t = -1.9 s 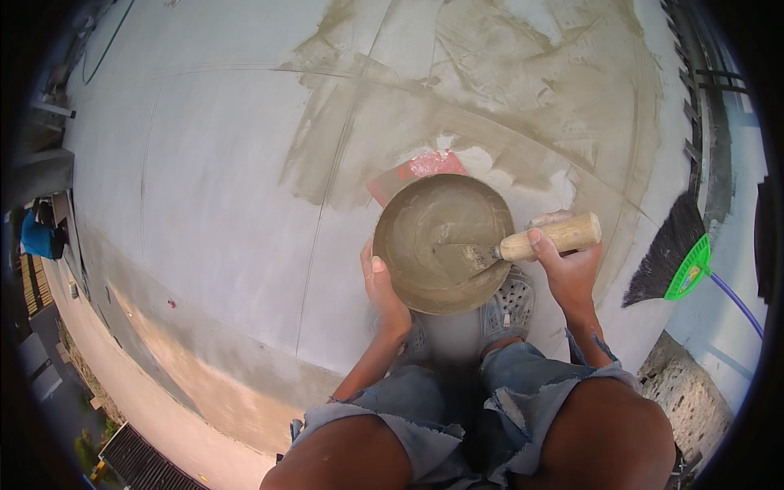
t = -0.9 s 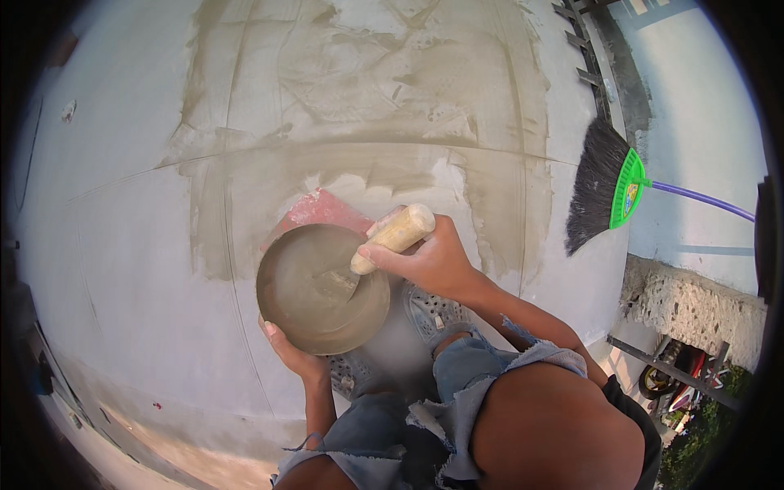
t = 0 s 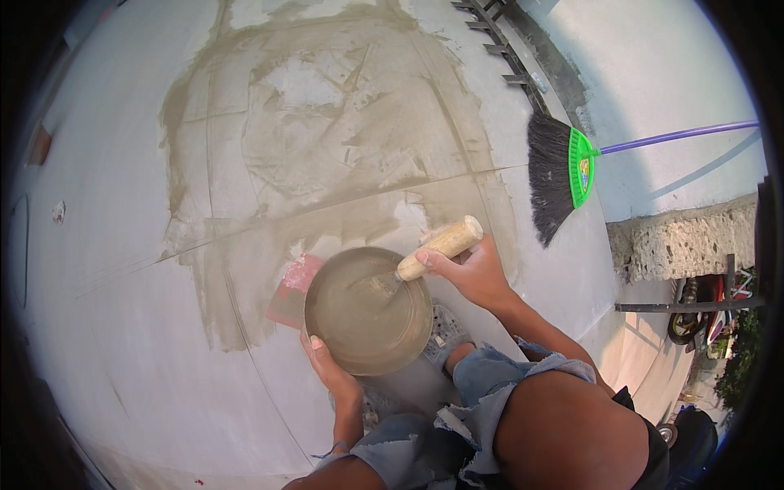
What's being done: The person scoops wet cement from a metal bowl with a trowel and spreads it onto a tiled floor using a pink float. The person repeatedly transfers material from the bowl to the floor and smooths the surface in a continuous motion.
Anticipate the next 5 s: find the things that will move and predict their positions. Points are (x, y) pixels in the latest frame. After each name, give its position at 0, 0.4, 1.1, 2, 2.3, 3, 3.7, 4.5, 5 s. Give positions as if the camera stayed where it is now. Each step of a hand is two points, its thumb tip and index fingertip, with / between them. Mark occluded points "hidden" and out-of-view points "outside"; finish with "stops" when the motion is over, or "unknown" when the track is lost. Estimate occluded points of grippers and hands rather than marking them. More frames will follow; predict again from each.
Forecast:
round metal cement bowl: (368, 311) (421, 292) (444, 260) (472, 239) (485, 235) (489, 235) (503, 229) (509, 230) (514, 230)
wooden-handled trowel: (419, 262) (484, 261) (497, 249) (513, 253) (508, 232) (516, 218) (508, 219) (534, 217) (533, 222)
left hand: (311, 338)/(314, 315) (355, 302)/(357, 284) (382, 265)/(382, 251) (416, 247)/(397, 235) (435, 242)/(404, 228) (450, 238)/(408, 225) (475, 232)/(417, 219) (483, 238)/(421, 221) (489, 243)/(434, 219)
right hand: (418, 259)/(424, 243) (486, 257)/(490, 245) (509, 244)/(507, 240) (520, 251)/(522, 246) (509, 229)/(517, 222) (517, 214)/(523, 205) (509, 219)/(518, 208) (530, 217)/(539, 211) (529, 223)/(537, 215)

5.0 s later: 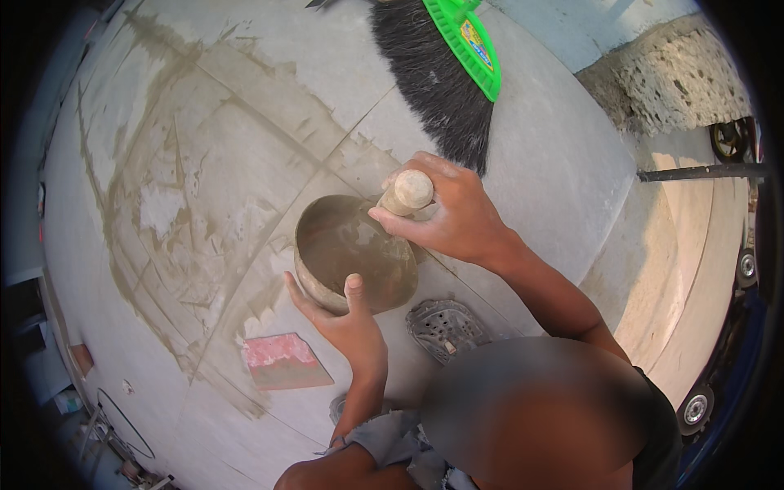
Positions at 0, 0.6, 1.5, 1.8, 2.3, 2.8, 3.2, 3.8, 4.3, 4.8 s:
round metal cement bowl: (354, 254) (353, 256) (342, 285) (325, 304) (269, 289) stops
wooden-handled trowel: (399, 202) (394, 205) (372, 263) (346, 290) (294, 273) (298, 281) stops
flat pink float: (284, 361) (284, 361) (284, 361) (284, 361) (284, 361) (284, 361) (284, 361) (284, 361) (293, 367) (287, 391)
left hand: (348, 272)/(288, 274) (344, 273)/(288, 273) (306, 324)/(320, 308) (296, 349)/(310, 325) (257, 318)/(282, 306) (272, 350)/(250, 340) (283, 342)/(262, 328) (284, 359)/(259, 343) (291, 375)/(257, 350) (271, 398)/(253, 387)
right hand: (379, 221)/(395, 193) (372, 225)/(393, 191) (363, 281)/(370, 250) (340, 304)/(349, 274) (313, 278)/(314, 250) (390, 281)/(389, 241) (382, 318)/(364, 300) (335, 355)/(316, 356) (336, 356)/(313, 359) (328, 366)/(309, 364)

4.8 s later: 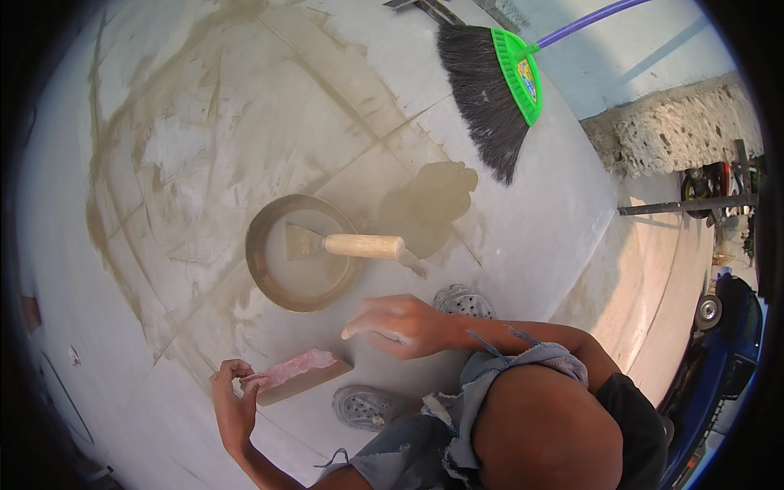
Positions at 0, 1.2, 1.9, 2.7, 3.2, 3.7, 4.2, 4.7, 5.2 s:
flat pink float: (298, 374) (490, 173) (514, 192) (492, 198) (447, 123) (433, 120) (450, 152) (432, 127) (456, 160)
left hand: (266, 386)/(246, 371) (357, 396)/(352, 386) (359, 391)/(355, 383) stops
right hand: (367, 339)/(350, 334) (499, 171)/(494, 157) (521, 184)/(522, 180) (497, 189)/(495, 177) (461, 134)/(460, 121) (446, 139)/(449, 126) (463, 177)/(461, 165) (445, 154)/(446, 137) (472, 187)/(471, 174)

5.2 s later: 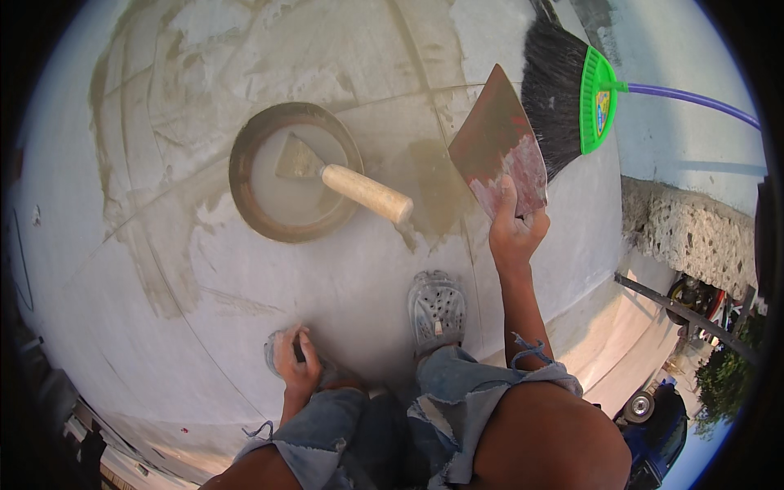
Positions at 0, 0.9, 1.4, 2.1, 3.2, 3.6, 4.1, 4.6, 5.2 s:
flat pink float: (500, 147) (521, 193) (514, 139) (440, 138) (514, 202) (446, 196) (459, 227) (484, 262) (493, 269)
left hand: (300, 336)/(299, 325) (298, 336)/(296, 326) (297, 336)/(296, 325) (300, 339)/(300, 329) (323, 356)/(329, 339) (314, 346)/(318, 331) (304, 340)/(302, 321) (305, 332)/(300, 315) (304, 329)/(302, 315)
right hand: (502, 182)/(506, 168) (543, 184)/(554, 167) (535, 135)/(544, 116) (486, 153)/(456, 133) (551, 215)/(526, 200) (481, 219)/(449, 204) (468, 254)/(444, 247) (494, 283)/(471, 277) (513, 292)/(488, 273)

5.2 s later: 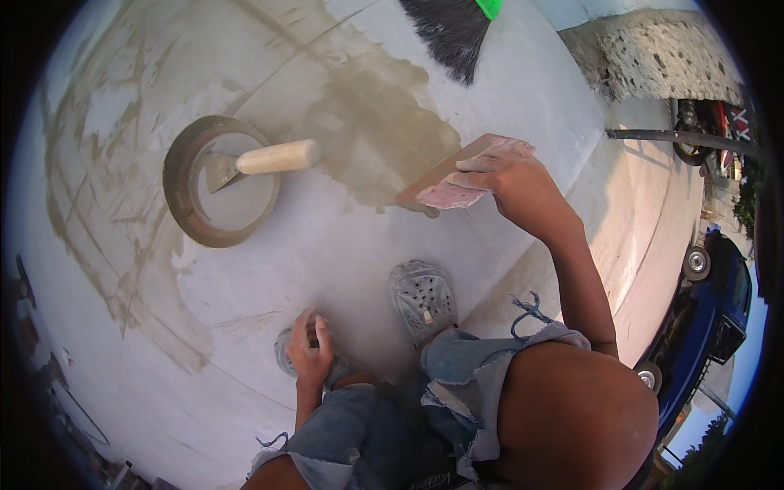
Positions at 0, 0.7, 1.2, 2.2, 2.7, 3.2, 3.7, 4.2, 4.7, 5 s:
flat pink float: (463, 173) (479, 179) (479, 194) (501, 187) (526, 171) (320, 328) (291, 275) (300, 279) (400, 266) (445, 253)
left hand: (319, 321)/(312, 309) (317, 320)/(310, 307) (313, 322)/(308, 309) (314, 321)/(310, 309) (313, 320)/(308, 308) (335, 328)/(300, 298) (198, 342)/(197, 316) (209, 341)/(214, 321) (337, 292)/(333, 281) (410, 266)/(414, 234)
right hand: (496, 186)/(459, 179) (511, 197)/(475, 186) (506, 211)/(471, 202) (531, 206)/(503, 178) (547, 168)/(550, 150) (387, 313)/(385, 283) (499, 286)/(530, 270) (526, 269)/(558, 255) (584, 219)/(565, 159) (486, 248)/(443, 226)

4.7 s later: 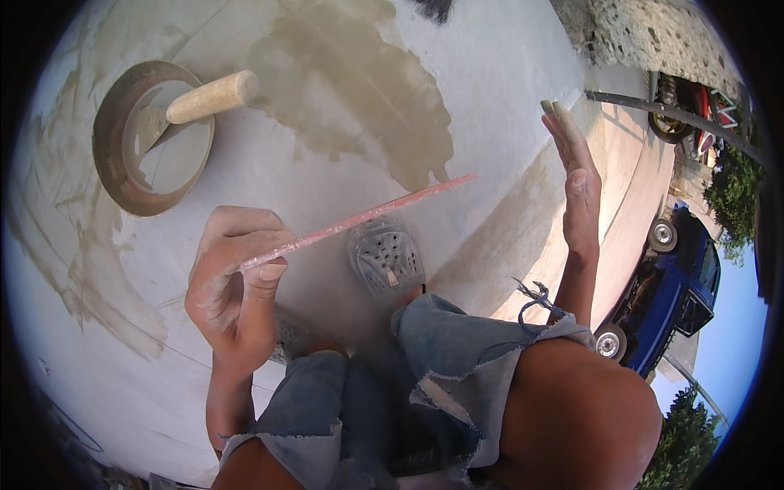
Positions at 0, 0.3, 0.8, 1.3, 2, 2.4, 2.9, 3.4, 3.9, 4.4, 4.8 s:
flat pink float: (358, 220) (414, 204) (454, 156) (470, 154) (478, 152) (524, 149) (476, 151) (510, 169) (520, 163) (524, 163) (513, 144)
left hand: (278, 257)/(274, 243) (371, 220)/(375, 178) (269, 310)/(267, 300) (264, 306)/(264, 296) (260, 291)/(258, 283) stops
right hand: (580, 174)/(554, 109) (463, 199)/(410, 172) (482, 168)/(450, 157) (503, 166)/(465, 154) (485, 165)/(490, 162) (534, 159)/(535, 154) (503, 181)/(490, 155) (517, 189)/(517, 183) (530, 166)/(532, 162) (532, 171)/(536, 165) (527, 141)/(529, 130)

